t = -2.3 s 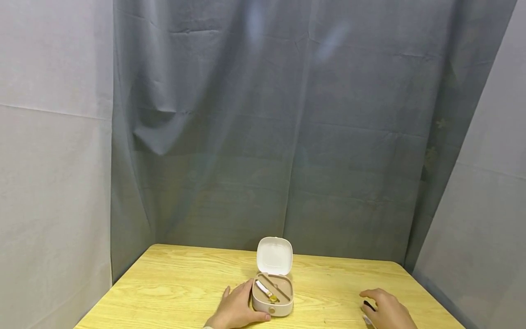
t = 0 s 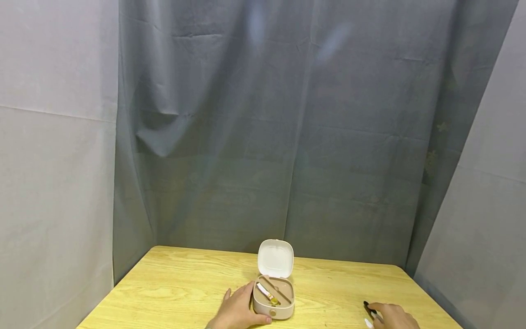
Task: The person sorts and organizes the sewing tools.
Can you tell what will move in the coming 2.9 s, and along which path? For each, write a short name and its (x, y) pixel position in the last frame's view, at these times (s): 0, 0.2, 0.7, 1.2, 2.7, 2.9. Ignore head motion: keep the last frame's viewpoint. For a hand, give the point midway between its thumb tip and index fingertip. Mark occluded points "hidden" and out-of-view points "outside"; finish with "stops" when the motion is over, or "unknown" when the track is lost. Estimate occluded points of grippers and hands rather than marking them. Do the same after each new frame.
white thread snips with black cap: (374, 314) (372, 311) (368, 308) (352, 299) (288, 285) (281, 285)
right hand: (377, 314) (373, 310) (367, 306) (351, 298) (292, 282) (285, 282)

